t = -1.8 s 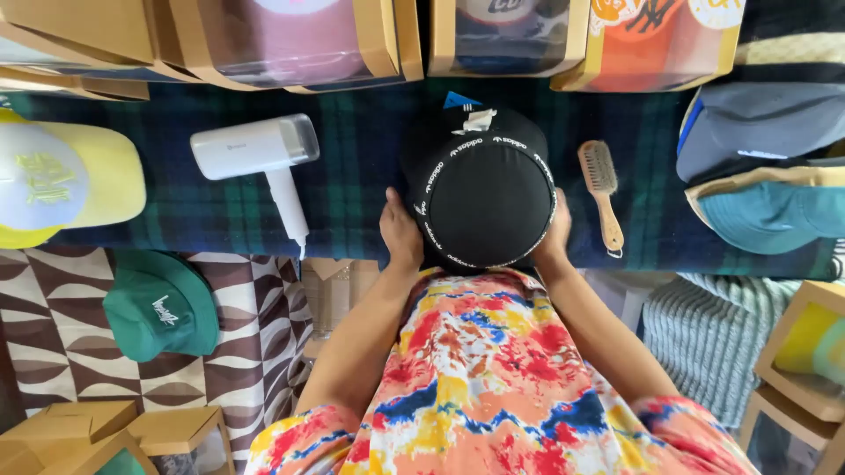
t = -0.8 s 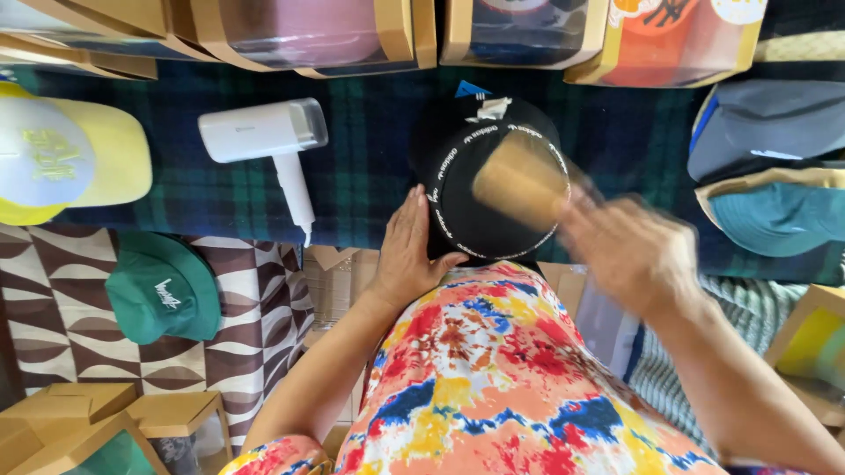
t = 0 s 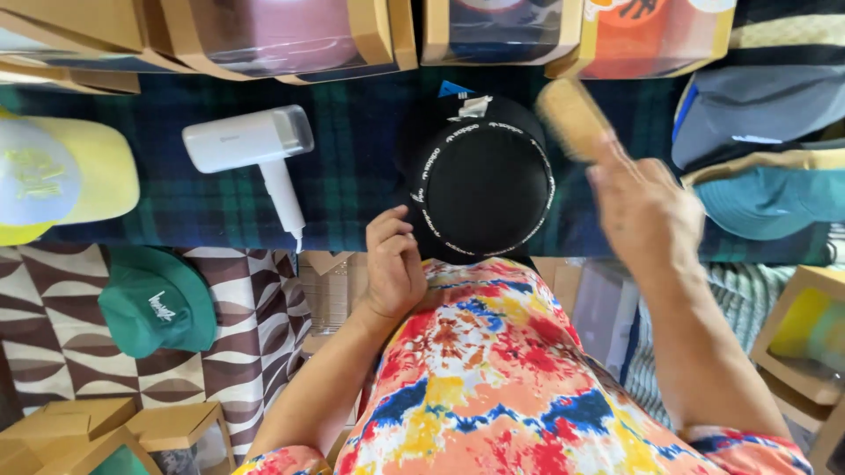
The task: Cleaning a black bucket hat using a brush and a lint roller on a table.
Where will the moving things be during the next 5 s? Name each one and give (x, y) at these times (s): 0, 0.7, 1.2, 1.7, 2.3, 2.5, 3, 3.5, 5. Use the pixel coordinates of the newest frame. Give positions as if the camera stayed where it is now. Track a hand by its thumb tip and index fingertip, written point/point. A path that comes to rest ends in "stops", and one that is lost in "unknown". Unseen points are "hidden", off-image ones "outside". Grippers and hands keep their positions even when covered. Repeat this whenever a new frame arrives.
wooden bristle brush: (584, 132) (449, 224) (573, 146) (615, 157) (543, 135) (528, 124) (527, 100) (537, 147) (560, 142)
left hand: (413, 240)/(413, 247) (427, 256)/(437, 246) (419, 250)/(430, 237) (479, 232)/(481, 232) (516, 213)/(524, 191) (516, 213)/(527, 188) (516, 210)/(533, 177) (516, 212)/(534, 178) (516, 219)/(529, 196)
right hand: (605, 172)/(597, 144) (484, 245)/(471, 228) (571, 186)/(573, 194) (623, 197)/(629, 165) (565, 153)/(561, 134) (560, 142)/(553, 119) (559, 109)/(549, 95) (555, 167)/(546, 154) (585, 181)/(587, 148)

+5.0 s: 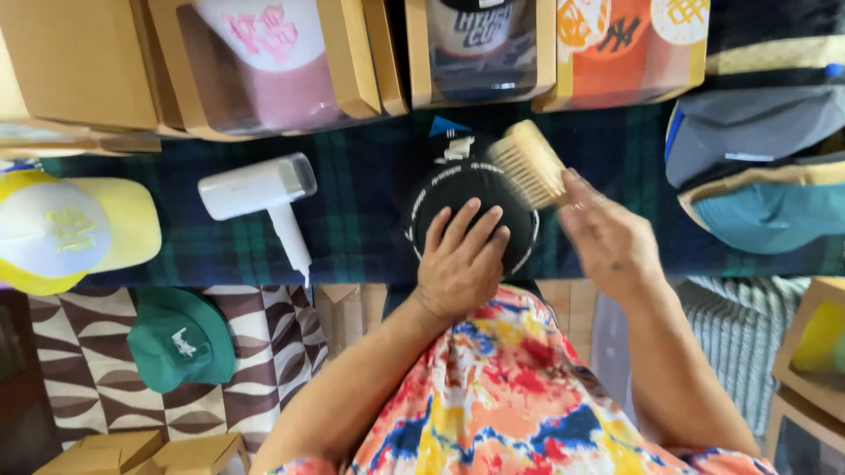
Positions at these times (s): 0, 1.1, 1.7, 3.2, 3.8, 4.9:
wooden bristle brush: (539, 174) (482, 222) (506, 283) (559, 235) (541, 252) (518, 142)
left hand: (498, 252)/(510, 230) (403, 251)/(410, 257) (406, 248)/(413, 254) (402, 249)/(410, 253) (405, 249)/(413, 255) (411, 253)/(417, 259)
right hand: (565, 211)/(564, 180) (501, 249)/(519, 243) (529, 299)/(541, 303) (571, 258)/(560, 277) (566, 266)/(581, 260) (543, 150)/(549, 181)

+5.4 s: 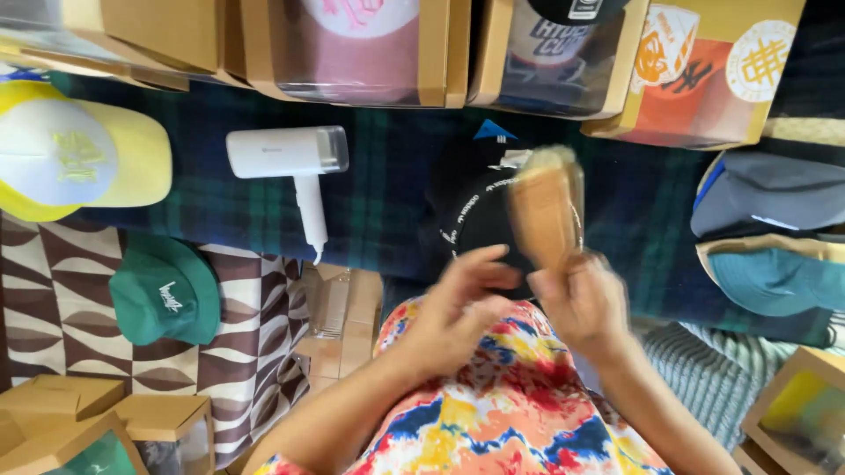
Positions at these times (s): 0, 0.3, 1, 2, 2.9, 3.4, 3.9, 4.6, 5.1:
wooden bristle brush: (549, 224) (469, 194) (486, 170) (422, 230) (449, 211) (456, 155) (433, 230) (428, 272) (437, 250)
left hand: (506, 305)/(497, 246) (467, 226)/(465, 189) (462, 178)/(466, 161) (418, 261)/(408, 228) (430, 241)/(427, 211) (435, 171)/(438, 152) (422, 261)/(415, 234) (424, 296)/(417, 274) (437, 282)/(426, 254)
right hand: (541, 277)/(561, 272) (460, 269)/(473, 239) (506, 233)/(513, 218) (513, 230)/(515, 223) (510, 232)/(516, 223) (514, 229)/(518, 221) (517, 224)/(527, 199) (517, 216)/(530, 179) (514, 215)/(532, 183)

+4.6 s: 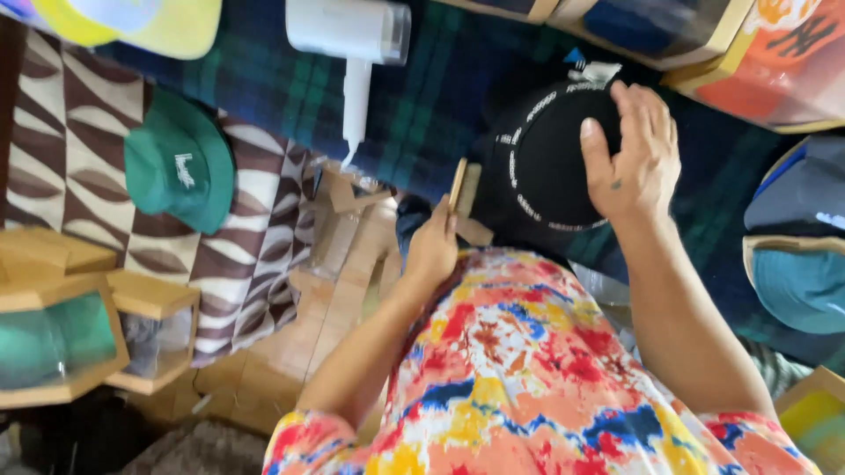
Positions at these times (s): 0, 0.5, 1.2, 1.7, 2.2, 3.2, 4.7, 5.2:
wooden bristle brush: (461, 195) (482, 164) (477, 129) (566, 72) (453, 177) (509, 233) (538, 253) (561, 257)
left hand: (452, 217)/(447, 197) (474, 198)/(468, 168) (456, 148)/(460, 129) (531, 80)/(544, 66) (441, 200)/(436, 181) (430, 215)/(437, 205) (474, 187)/(479, 189) (473, 187)/(478, 192)
right hand: (592, 123)/(617, 84) (587, 125)/(617, 90) (592, 123)/(622, 86) (594, 122)/(625, 93) (595, 121)/(624, 94) (532, 263)/(532, 246) (568, 286)/(561, 276) (580, 275)/(599, 288)

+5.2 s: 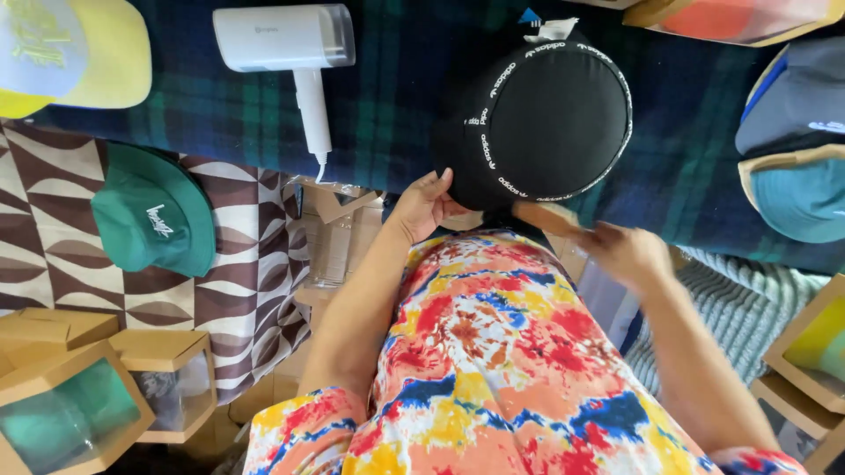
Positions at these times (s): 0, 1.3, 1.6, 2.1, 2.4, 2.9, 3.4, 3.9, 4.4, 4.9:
wooden bristle brush: (556, 222) (508, 245) (492, 219) (462, 196) (452, 220) (519, 236) (523, 216) (583, 175) (577, 197) (529, 195)
left hand: (451, 171)/(458, 175) (420, 159)/(443, 177) (400, 152)/(441, 173) (382, 163)/(433, 181) (387, 159)/(437, 175) (457, 184)/(451, 184) (451, 191)/(453, 189) (434, 153)/(426, 146) (541, 180)/(543, 124) (436, 157)/(420, 132)
right hand: (579, 236)/(601, 245) (531, 269)/(551, 271) (513, 239)/(532, 242) (482, 225)/(501, 229) (472, 238)/(491, 235) (538, 245)/(554, 246) (549, 221)/(569, 223) (588, 198)/(559, 222) (577, 224)/(537, 249) (561, 217)/(578, 225)

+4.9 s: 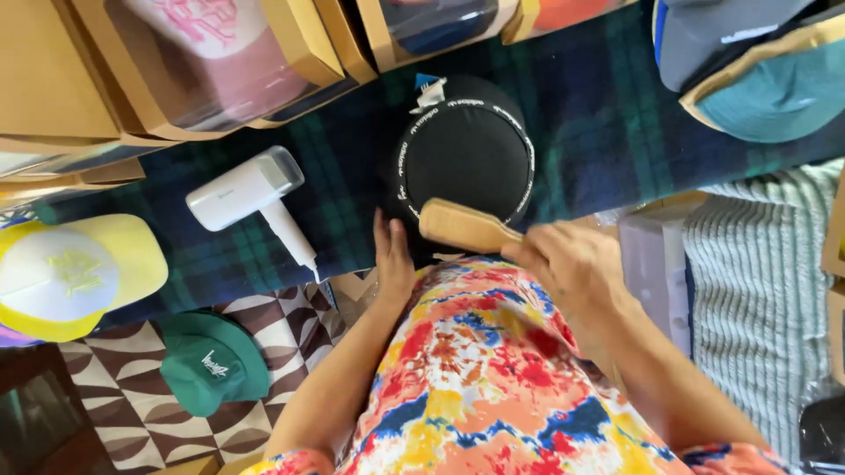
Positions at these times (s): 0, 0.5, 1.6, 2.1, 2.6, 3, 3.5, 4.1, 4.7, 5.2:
wooden bristle brush: (478, 231) (478, 137) (450, 213) (548, 107) (547, 148) (522, 120) (504, 86) (536, 82) (559, 131) (535, 169)
left hand: (396, 227)/(377, 209) (417, 216)/(426, 219) (402, 219)/(411, 228) (402, 223)/(406, 231) (506, 185)/(492, 166) stops
right hand: (512, 239)/(533, 239) (510, 157)/(551, 163) (480, 200)/(517, 197) (566, 155)/(596, 158) (551, 174)/(541, 191) (550, 139)/(541, 146) (544, 98)/(530, 81) (559, 115)/(550, 95) (562, 159)/(548, 167) (550, 188)/(539, 211)

